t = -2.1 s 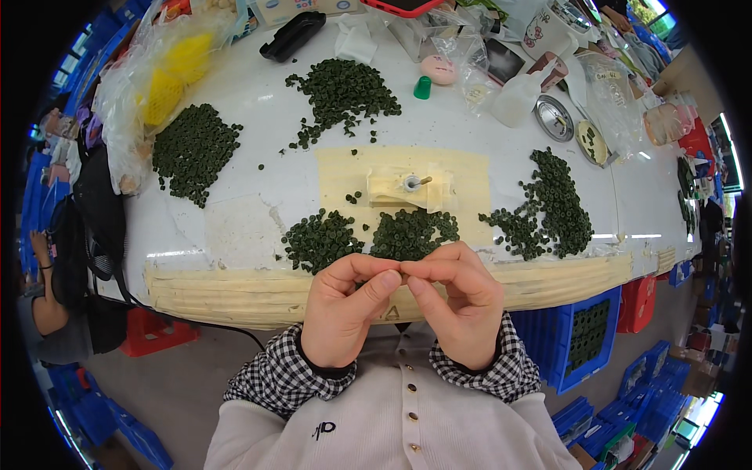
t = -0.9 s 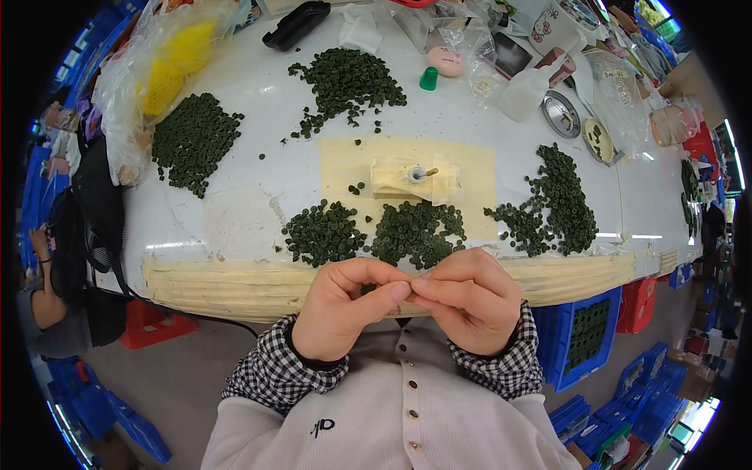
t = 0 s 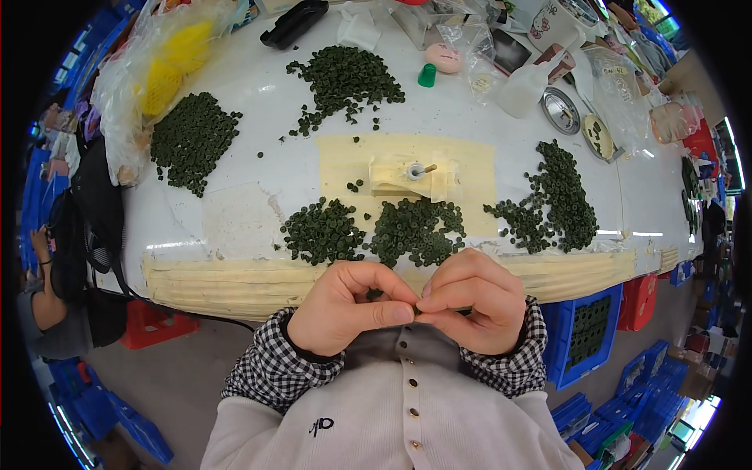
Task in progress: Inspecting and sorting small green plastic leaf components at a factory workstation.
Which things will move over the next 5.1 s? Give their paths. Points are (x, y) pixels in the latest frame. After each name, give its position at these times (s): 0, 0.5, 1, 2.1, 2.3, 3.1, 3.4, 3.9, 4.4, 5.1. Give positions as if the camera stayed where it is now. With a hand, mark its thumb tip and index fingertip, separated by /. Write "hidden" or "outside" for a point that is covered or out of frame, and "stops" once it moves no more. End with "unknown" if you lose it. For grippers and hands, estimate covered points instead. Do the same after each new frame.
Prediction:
small green plastic leaf piece: (417, 310) (416, 321) (417, 325) (416, 291) (415, 288) (411, 298) (410, 298) hidden hidden hidden
left hand: (406, 312)/(411, 301) (408, 327)/(408, 313) (406, 329)/(411, 313) (405, 296)/(413, 288) (402, 295)/(410, 287) (390, 307)/(404, 291) (387, 307)/(403, 292) (320, 251)/(321, 236) (307, 258)/(318, 224) (339, 250)/(375, 250)
right hand: (418, 315)/(426, 301) (421, 329)/(427, 314) (423, 326)/(425, 313) (428, 293)/(429, 281) (427, 291)/(428, 281) (420, 301)/(425, 292) (424, 300)/(426, 296) (435, 265)/(441, 260) (410, 265)/(415, 256) (433, 250)/(435, 238)

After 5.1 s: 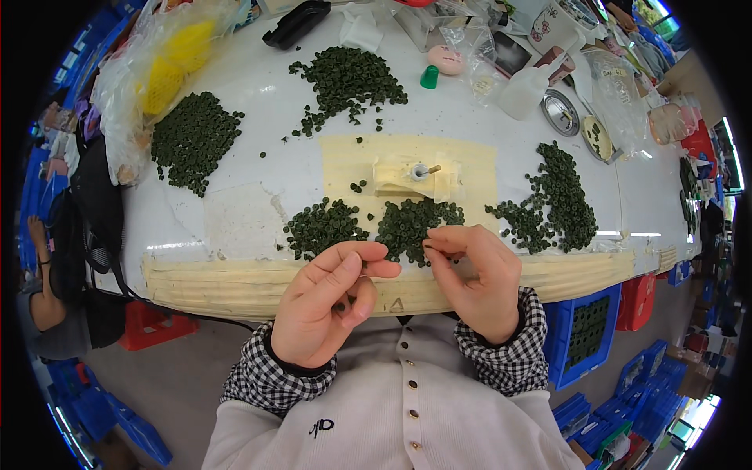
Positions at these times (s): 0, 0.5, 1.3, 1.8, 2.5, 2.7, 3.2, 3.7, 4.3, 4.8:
small green plastic leaf piece: (425, 246) (427, 254) (423, 269) (413, 275) (417, 287) (413, 282) (416, 298) (412, 280) stops
left hand: (343, 250)/(378, 250) (367, 257)/(388, 259) (389, 267)/(405, 261) (394, 276)/(404, 264) (400, 284)/(410, 282) (395, 278)/(407, 279) (401, 293)/(406, 298) (399, 285)/(410, 272) (398, 276)/(408, 265) (397, 281)/(404, 276)
right hand: (436, 251)/(438, 239) (439, 256)/(442, 249) (433, 273)/(429, 266) (425, 282)/(425, 276) (427, 288)/(428, 275) (422, 281)/(427, 270) (428, 301)/(427, 286) (424, 284)/(424, 273) stops

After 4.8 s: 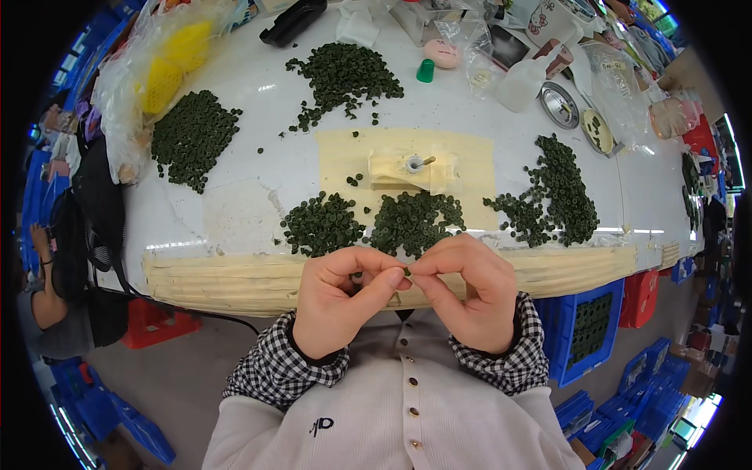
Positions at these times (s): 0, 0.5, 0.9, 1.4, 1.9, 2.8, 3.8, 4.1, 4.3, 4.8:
small green plastic leaf piece: hidden hidden hidden (354, 298) (363, 279) (378, 248) (384, 255) (384, 256) (389, 258) (407, 267)
left hand: (393, 274)/(401, 269) (395, 279)/(402, 272) (326, 245)/(325, 240) (314, 220)/(388, 219) (386, 258)/(419, 253) (361, 250)/(381, 235) (367, 256)/(385, 245) (366, 258)/(384, 244) (372, 260)/(388, 244) (393, 274)/(405, 255)
right hand: (422, 274)/(420, 264) (419, 280)/(413, 270) (451, 247)/(455, 238) (380, 318)/(381, 303) (419, 268)/(424, 252) (454, 256)/(460, 249) (445, 250)/(448, 241) (450, 256)/(442, 236) (447, 257)/(441, 242) (432, 272)/(430, 259)

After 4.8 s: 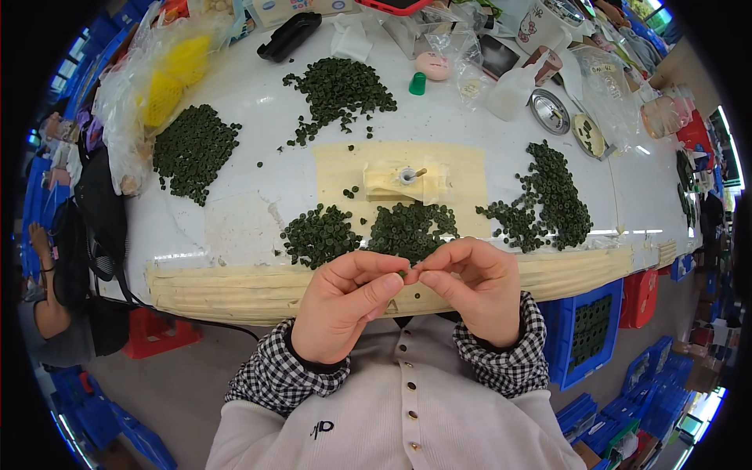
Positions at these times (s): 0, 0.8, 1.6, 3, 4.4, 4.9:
left hand: (388, 282)/(400, 263) (391, 281)/(398, 261) (387, 267)/(406, 257) (400, 289)/(408, 279) (286, 241)/(288, 221) (321, 253)/(345, 238)
right hand: (427, 279)/(424, 266) (419, 276)/(422, 265) (413, 278)/(414, 266) (425, 283)/(428, 273) (420, 293)/(431, 285) (459, 249)/(469, 246)

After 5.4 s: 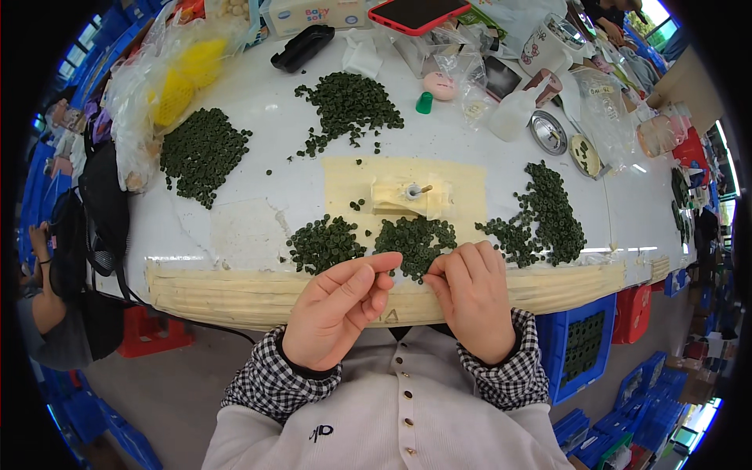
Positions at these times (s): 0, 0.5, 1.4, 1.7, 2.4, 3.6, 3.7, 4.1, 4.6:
small green plastic leaf piece: hidden (390, 273) (413, 281) (419, 281) (409, 279) (415, 295) stops
left hand: (367, 267)/(391, 258) (378, 274)/(395, 259) (399, 285)/(413, 270) (403, 282)/(419, 272) (393, 276)/(414, 273) (403, 299)/(413, 294) (403, 298)/(412, 292) (404, 305)/(414, 300) (406, 304)/(411, 296)
right hand: (433, 278)/(443, 271) (441, 269)/(441, 258) (429, 290)/(428, 276) (433, 282)/(429, 269) (424, 290)/(418, 276) (422, 298)/(424, 289) (423, 297)/(425, 289) (424, 303)/(422, 291) (426, 300)/(418, 288)

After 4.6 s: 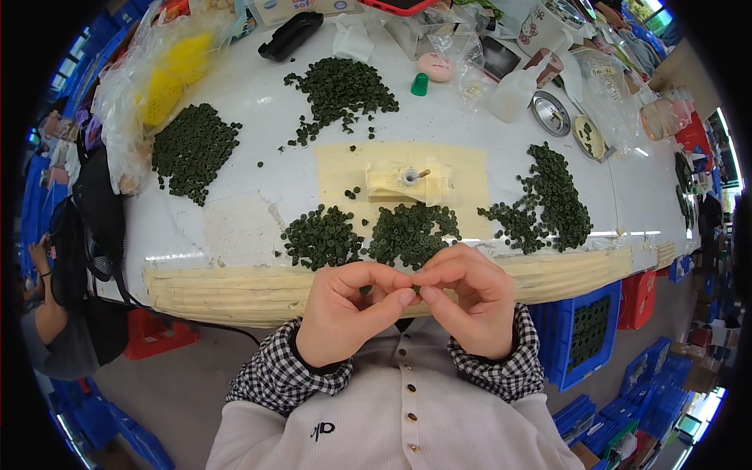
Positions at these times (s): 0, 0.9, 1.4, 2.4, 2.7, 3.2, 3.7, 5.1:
small green plastic leaf piece: (416, 289) (400, 289) hidden hidden hidden hidden hidden hidden
small green plastic leaf piece: hidden hidden hidden hidden hidden (388, 271) (391, 273) (406, 282)
left hand: (406, 296)/(412, 288) (378, 293)/(387, 282) (281, 249)/(284, 225) (340, 264)/(374, 263) (355, 264)/(388, 259) (372, 270)/(396, 261) (377, 273)/(396, 260) (397, 289)/(397, 270)

